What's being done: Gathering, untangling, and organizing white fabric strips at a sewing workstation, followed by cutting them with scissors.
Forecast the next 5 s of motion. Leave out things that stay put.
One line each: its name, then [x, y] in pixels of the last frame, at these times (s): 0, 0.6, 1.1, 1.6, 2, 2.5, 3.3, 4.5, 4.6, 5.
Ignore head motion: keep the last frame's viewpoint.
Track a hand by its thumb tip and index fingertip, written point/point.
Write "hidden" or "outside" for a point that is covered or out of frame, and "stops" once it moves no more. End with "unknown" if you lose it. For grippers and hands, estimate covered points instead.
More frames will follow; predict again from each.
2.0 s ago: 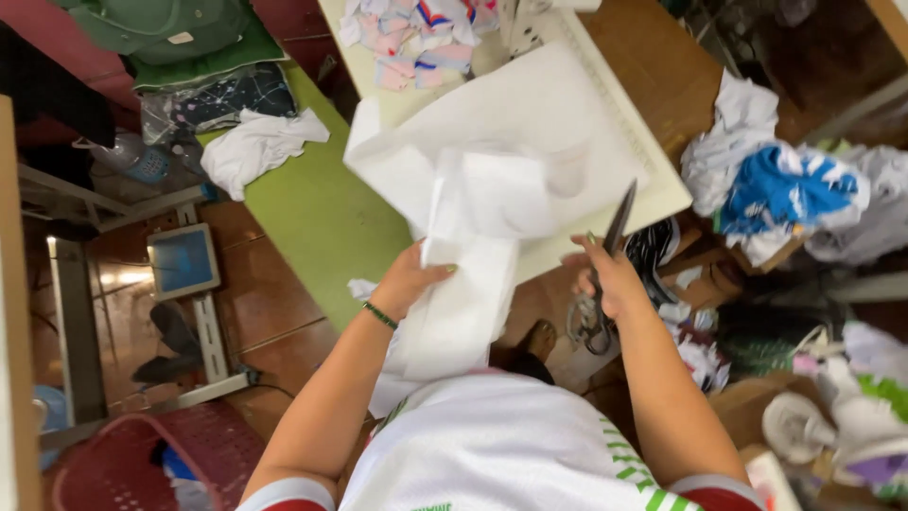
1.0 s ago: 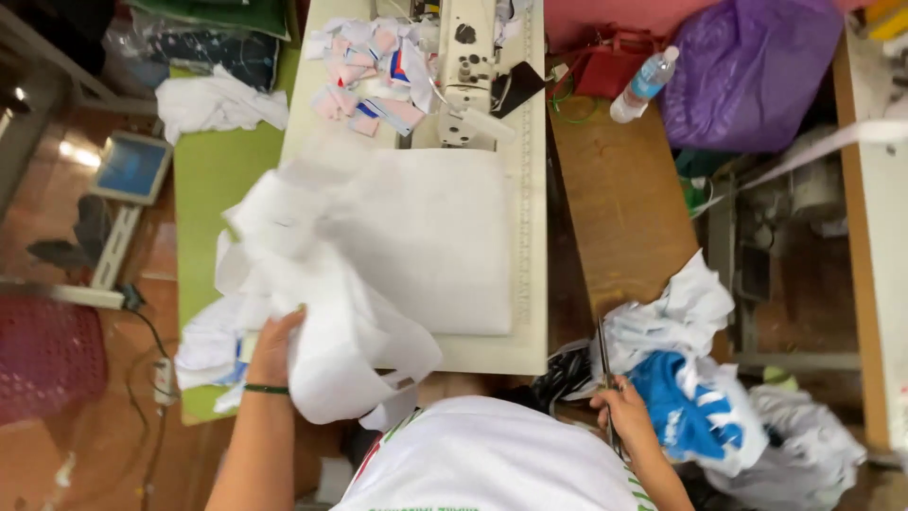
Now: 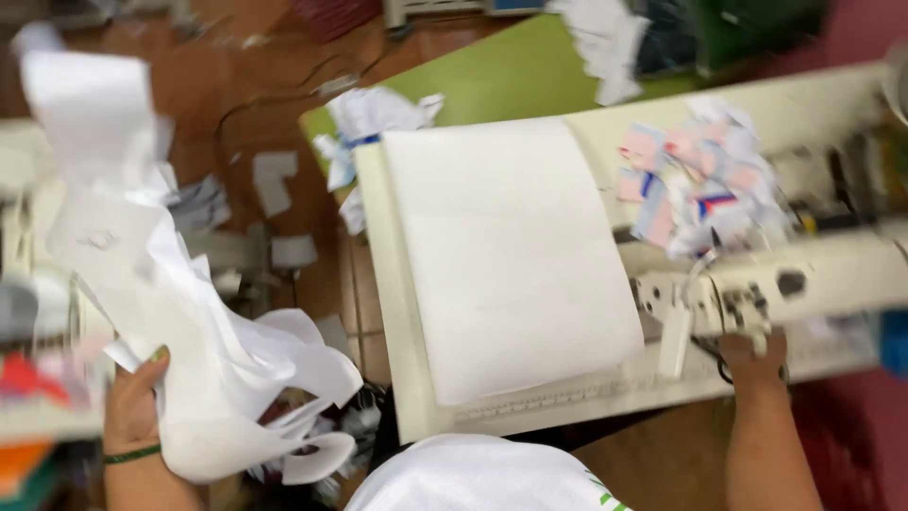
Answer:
bundle of white fabric strips: [177, 305] outside outside outside outside outside outside [92, 390] [80, 358] [232, 91]
large folded white sheet: [511, 258] [511, 258] [511, 260] [461, 203] [317, 308] [351, 359] [397, 336] stops
left hand: [166, 355]/[161, 329] outside outside outside outside outside outside [67, 406]/[85, 371] [54, 379]/[65, 342] [78, 166]/[101, 147]
right hand: [769, 308]/[759, 293] [701, 206]/[691, 201] [624, 318]/[639, 300] [546, 255]/[568, 236] [369, 385]/[362, 373] [401, 381]/[391, 364] [405, 506]/[383, 491] [115, 391]/[128, 361] [85, 386]/[109, 336] [243, 115]/[242, 109]

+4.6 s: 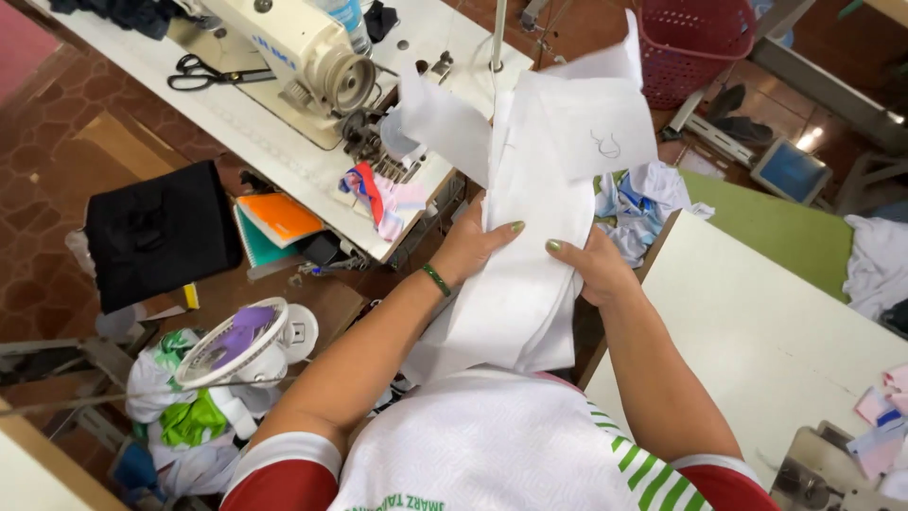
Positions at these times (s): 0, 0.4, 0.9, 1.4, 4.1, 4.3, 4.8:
bundle of white fabric strips: [532, 220] [661, 118] outside outside [510, 54] [509, 67] [414, 118]
long white fabric offcut: hidden hidden [423, 25] [423, 25] [546, 168] [553, 174] [458, 330]
left hand: [521, 222]/[511, 200] [583, 101]/[572, 93] [561, 42]/[542, 58] [546, 29]/[537, 45] [508, 211]/[489, 209] [515, 233]/[486, 253] [669, 260]/[688, 294]
right hand: [543, 243]/[546, 219] [656, 138]/[652, 132] [743, 21]/[740, 14] outside [542, 21]/[536, 30] [541, 43]/[516, 58] [457, 101]/[447, 101]

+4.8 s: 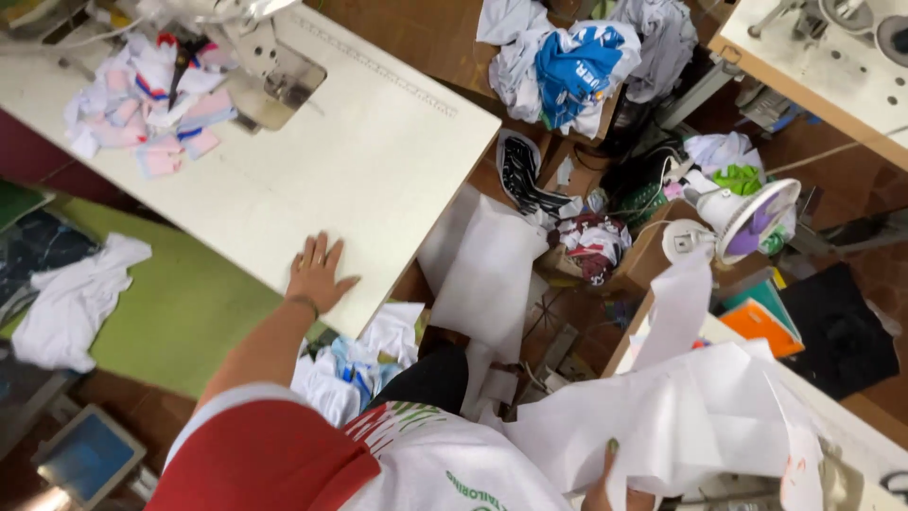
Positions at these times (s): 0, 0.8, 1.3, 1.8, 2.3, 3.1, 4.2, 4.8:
bundle of white fabric strips: [674, 419] [696, 17] outside outside [389, 147] [305, 114] [347, 140] [360, 96]
black smartphone: hidden outside outside outside outside outside [249, 10] outside
left hand: [356, 277]/[340, 242] [356, 270]/[335, 233] [391, 204]/[345, 227] [408, 164]/[361, 199] [414, 187]/[382, 221] [386, 170]/[352, 198] [390, 115]/[357, 136] [349, 63]/[359, 105]
right hand: [619, 451]/[630, 452] outside outside outside outside/[393, 1] [301, 104]/[270, 111] outside/[229, 5] outside

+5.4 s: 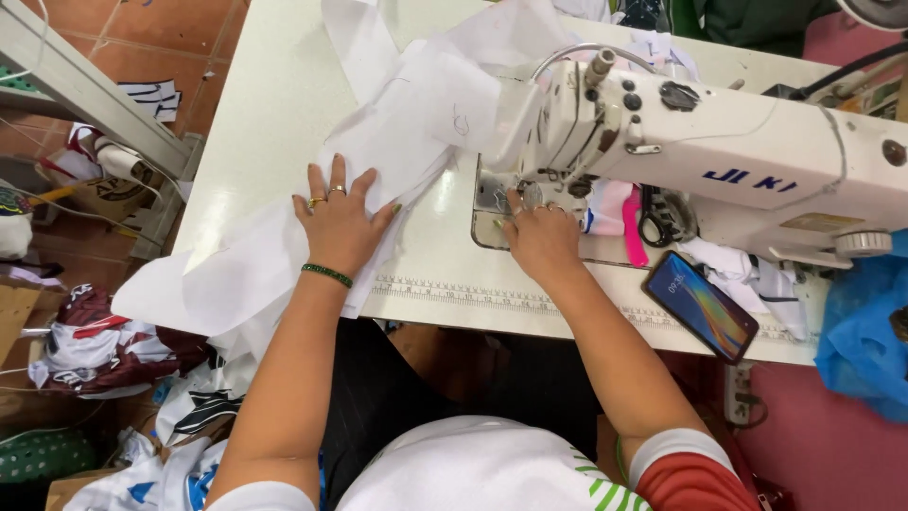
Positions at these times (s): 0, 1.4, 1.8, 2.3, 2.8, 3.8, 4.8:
bundle of white fabric strips: [362, 177] [338, 163] stops
left hand: [393, 202]/[370, 175] [491, 214]/[498, 201] [518, 190]/[515, 189] [518, 276]/[521, 269] [434, 400]/[439, 409] [607, 167]/[647, 130] [643, 174]/[653, 133]
right hand: [507, 223]/[512, 198] [573, 292]/[577, 270] [569, 292]/[570, 281] [580, 271]/[570, 262] [531, 270]/[518, 274] [826, 317]/[808, 282] [802, 340]/[781, 315]

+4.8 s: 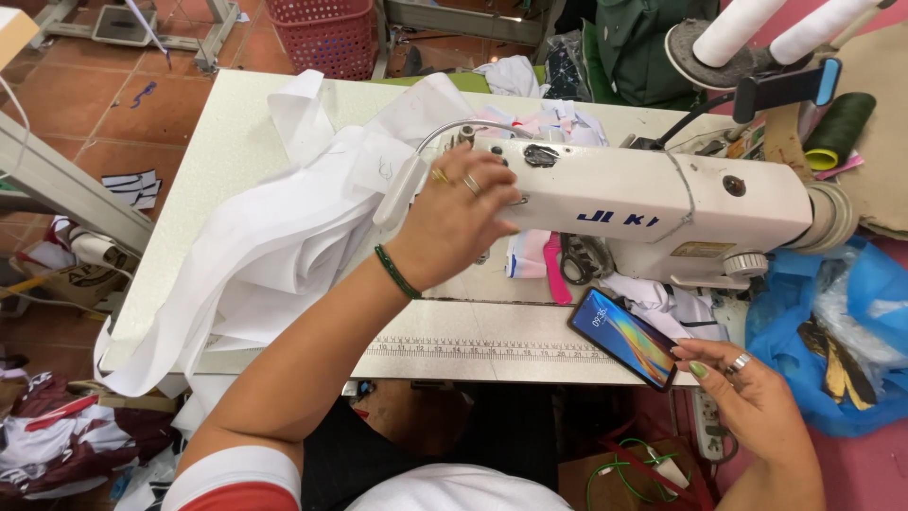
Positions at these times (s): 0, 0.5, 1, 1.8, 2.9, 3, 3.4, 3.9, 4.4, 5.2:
white sewing thread: hidden hidden hidden [836, 29] outside outside outside outside outside outside
left hand: [521, 229]/[515, 195] [521, 203]/[517, 200] [524, 214]/[510, 210] [550, 242]/[538, 217] outside outside outside outside outside outside
right hand: [701, 367]/[683, 345] [856, 215]/[834, 207] [869, 75]/[868, 61] [837, 28]/[842, 12] outside outside outside outside outside outside

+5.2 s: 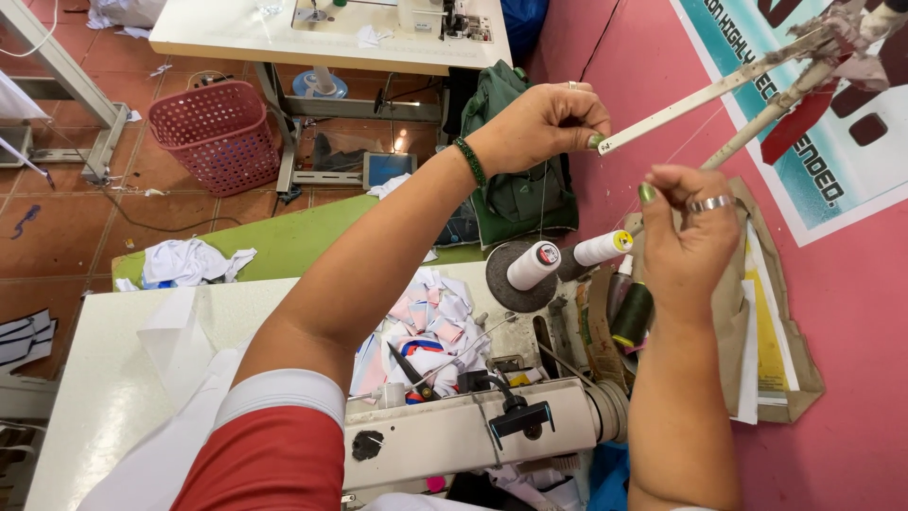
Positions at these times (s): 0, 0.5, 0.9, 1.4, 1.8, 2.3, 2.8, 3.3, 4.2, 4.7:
white sewing thread: [596, 146] [606, 147] [622, 186] [512, 389] outside [353, 501] [367, 472] [384, 479] [370, 481] [372, 483]
left hand: [608, 140]/[601, 145] [613, 144]/[607, 142] [570, 146]/[589, 122] [481, 459]/[476, 466] outside outside outside outside [363, 476]/[349, 485] outside
right hand: [648, 185]/[656, 176] [622, 146]/[622, 154] [652, 218]/[650, 221] [526, 411]/[521, 343] [441, 499]/[430, 480] [355, 493]/[359, 503] [375, 474]/[372, 483] [390, 478]/[393, 478] [387, 473]/[384, 480] [383, 478]/[382, 481]

